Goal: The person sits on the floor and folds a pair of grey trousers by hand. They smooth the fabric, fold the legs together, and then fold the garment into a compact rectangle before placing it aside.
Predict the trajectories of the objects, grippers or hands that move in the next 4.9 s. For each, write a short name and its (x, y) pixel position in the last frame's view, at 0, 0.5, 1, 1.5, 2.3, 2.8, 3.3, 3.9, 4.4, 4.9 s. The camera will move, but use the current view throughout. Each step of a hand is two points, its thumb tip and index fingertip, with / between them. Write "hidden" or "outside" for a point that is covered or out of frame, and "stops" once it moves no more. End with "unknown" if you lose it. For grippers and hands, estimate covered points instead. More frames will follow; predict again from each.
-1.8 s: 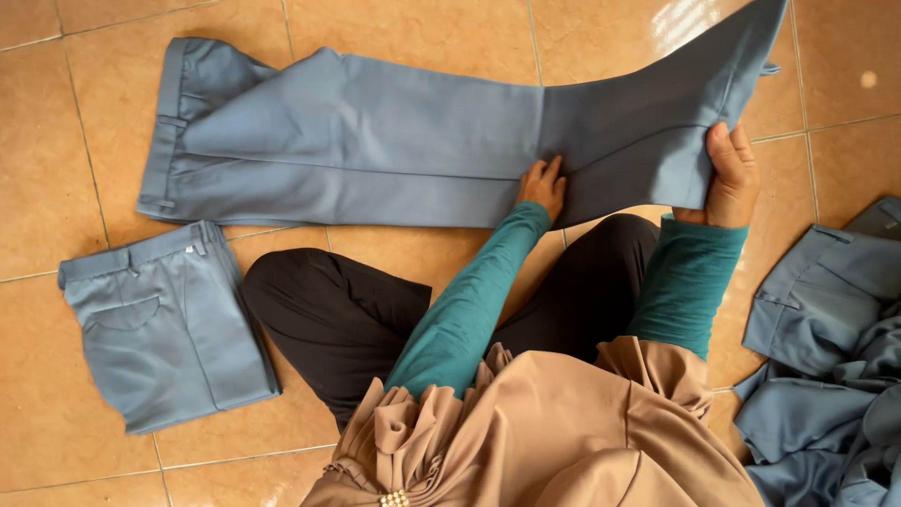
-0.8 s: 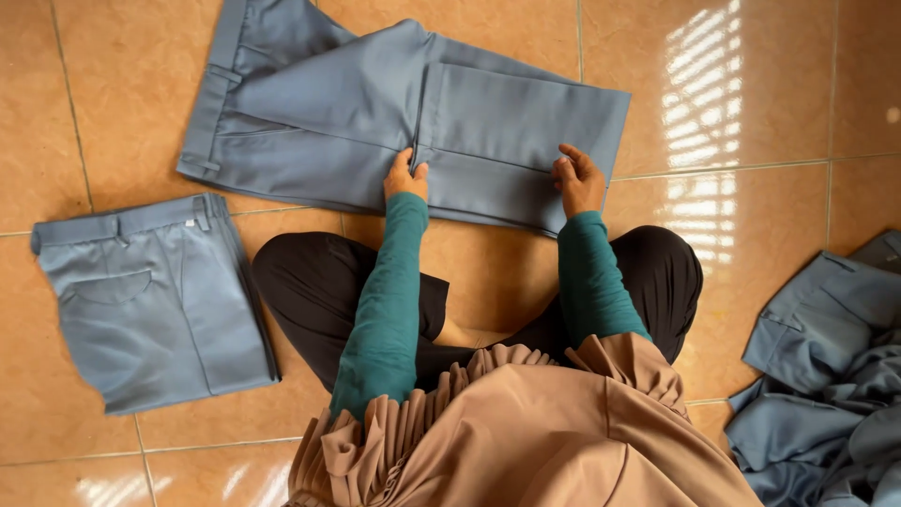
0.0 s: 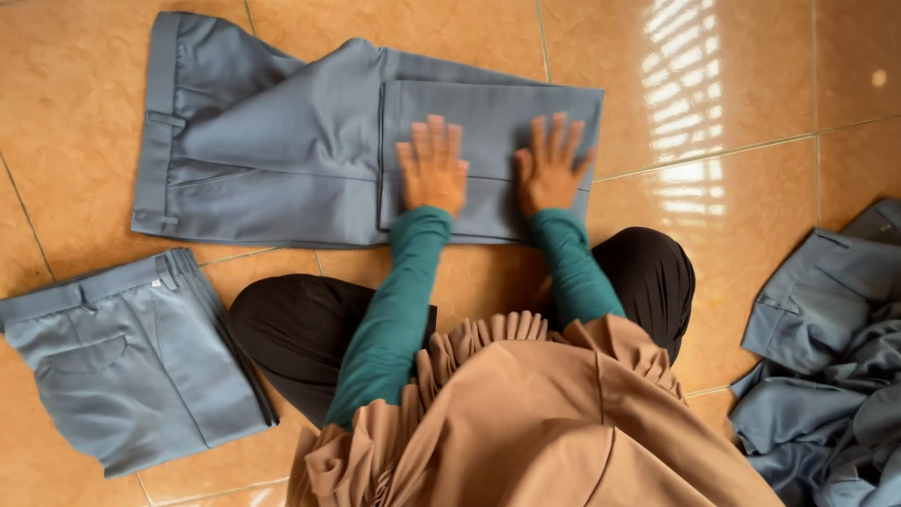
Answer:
grey trousers: (366, 145) (382, 148) (489, 160) (487, 159) (495, 147) (491, 142) (489, 147) (474, 147) (464, 160) (472, 154)
left hand: (465, 162)/(456, 126) (436, 177)/(419, 148) (545, 218)/(537, 176) (380, 82)/(376, 58) (303, 154)/(281, 172) (307, 170)/(284, 182) (286, 212)/(246, 210) (275, 221)/(279, 219) (277, 217)/(281, 222) (379, 170)/(357, 142)
right hand: (520, 150)/(536, 119) (515, 166)/(514, 135) (540, 146)/(544, 107) (513, 137)/(531, 105) (519, 127)/(537, 96) (489, 132)/(515, 99) (479, 146)/(503, 111) (327, 236)/(319, 222) (302, 263)/(291, 241) (467, 164)/(479, 131)

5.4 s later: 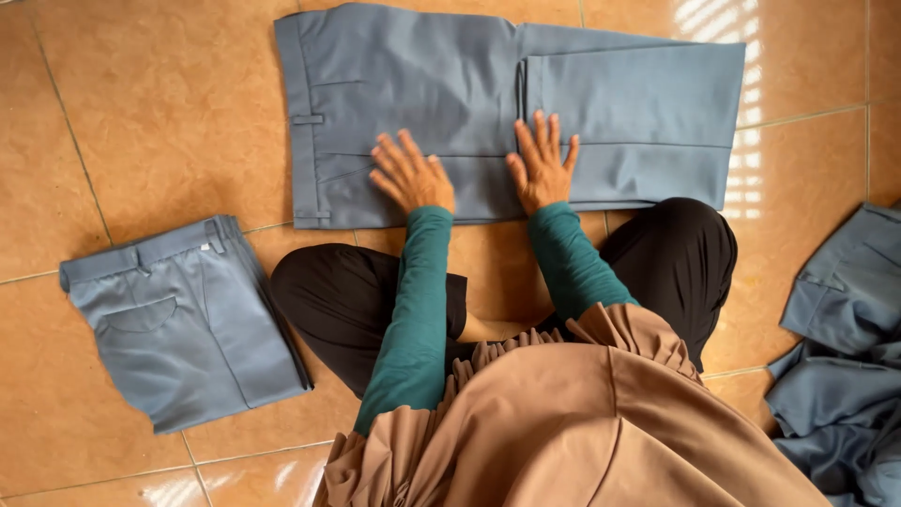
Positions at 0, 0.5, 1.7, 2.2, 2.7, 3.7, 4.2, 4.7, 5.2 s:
grey trousers: (504, 124) (503, 124) (547, 151) (464, 156) (489, 123) (492, 132) (489, 136) (492, 134) (494, 121)
left hand: (433, 157)/(403, 132) (547, 169)/(543, 135) (548, 230)/(550, 198) (581, 254)/(570, 250) (541, 235)/(537, 236) (411, 214)/(389, 181) (485, 176)/(471, 146) (485, 172)/(475, 141) (483, 168)/(474, 135)
right hand: (508, 157)/(517, 122) (648, 110)/(669, 90) (758, 106)/(779, 111) (466, 159)/(466, 153) (539, 168)/(549, 146) (554, 175)/(558, 152) (512, 180)/(521, 145) (594, 47)/(598, 27) (598, 34)/(597, 35)

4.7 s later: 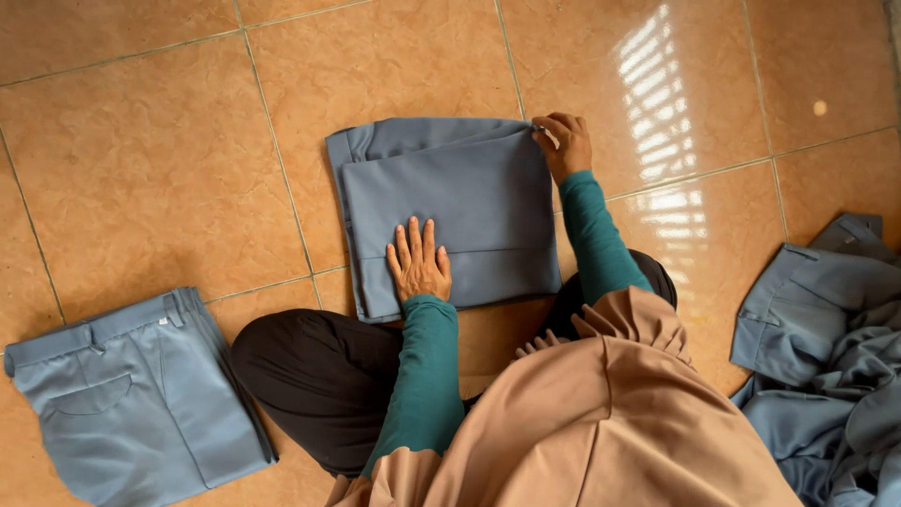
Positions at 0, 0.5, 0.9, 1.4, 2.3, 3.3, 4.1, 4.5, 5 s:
grey trousers: (446, 211) (445, 203) (445, 201) (445, 197) (444, 203) (441, 205) (437, 222) (401, 239) (460, 190)
left hand: (441, 248)/(430, 220) (438, 244)/(427, 216) (438, 241)/(426, 214) (438, 241)/(427, 214) (440, 241)/(430, 214) (427, 243)/(415, 219) (401, 264)/(388, 247) (458, 239)/(402, 170) (363, 264)/(358, 241)
right hand: (532, 132)/(534, 116) (530, 130)/(529, 130) (517, 130)/(515, 112) (501, 147)/(497, 149) (532, 137)/(551, 110) (518, 243)/(539, 219) (507, 294)/(493, 244) (480, 296)/(478, 263) (525, 233)/(545, 211)

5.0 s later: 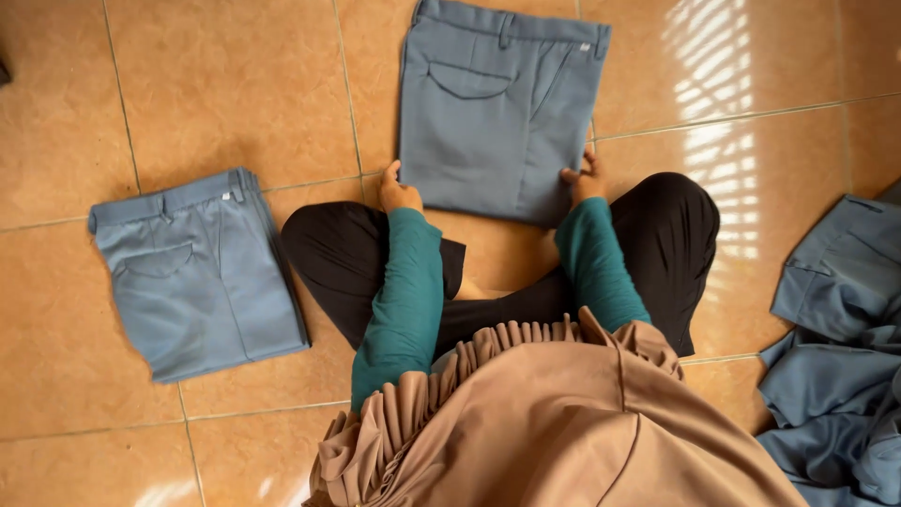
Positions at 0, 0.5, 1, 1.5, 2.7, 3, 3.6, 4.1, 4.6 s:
grey trousers: (500, 115) (503, 122) (500, 122) (500, 121) (511, 112) (509, 115) (507, 116) (510, 110) (517, 103)
left hand: (399, 183)/(396, 159) (409, 200)/(404, 197) (405, 188)/(407, 188) (401, 191)/(403, 189) (421, 175)/(420, 177) (433, 178)/(420, 183) (428, 146)/(417, 127) (421, 140)/(409, 113) (516, 132)/(510, 101)
right hand: (560, 165)/(582, 146) (574, 197)/(571, 184) (573, 197)/(569, 193) (574, 195)/(573, 192) (584, 176)/(588, 180) (572, 167)/(589, 176) (585, 139)/(591, 140) (596, 140)/(605, 139) (553, 113)/(572, 87)

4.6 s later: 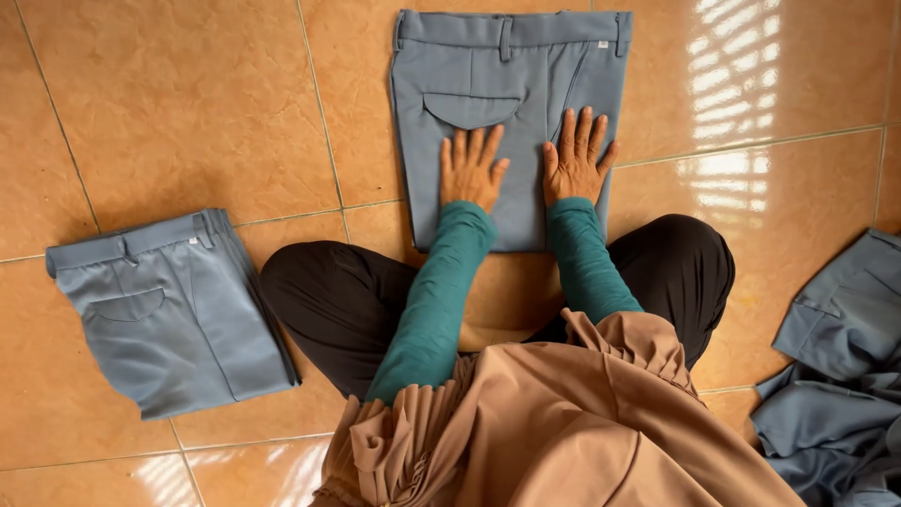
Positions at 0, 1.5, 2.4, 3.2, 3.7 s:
grey trousers: (507, 130) (521, 127) (249, 211) (182, 313) (162, 332)
left hand: (506, 160)/(499, 126) (464, 161)/(434, 163) (183, 216)/(157, 207) (150, 354)/(117, 362) (212, 290)/(166, 296)
right hand: (548, 144)/(570, 111) (581, 139)/(621, 115) (274, 217)/(276, 177) (248, 343)/(250, 302) (212, 276)/(177, 250)

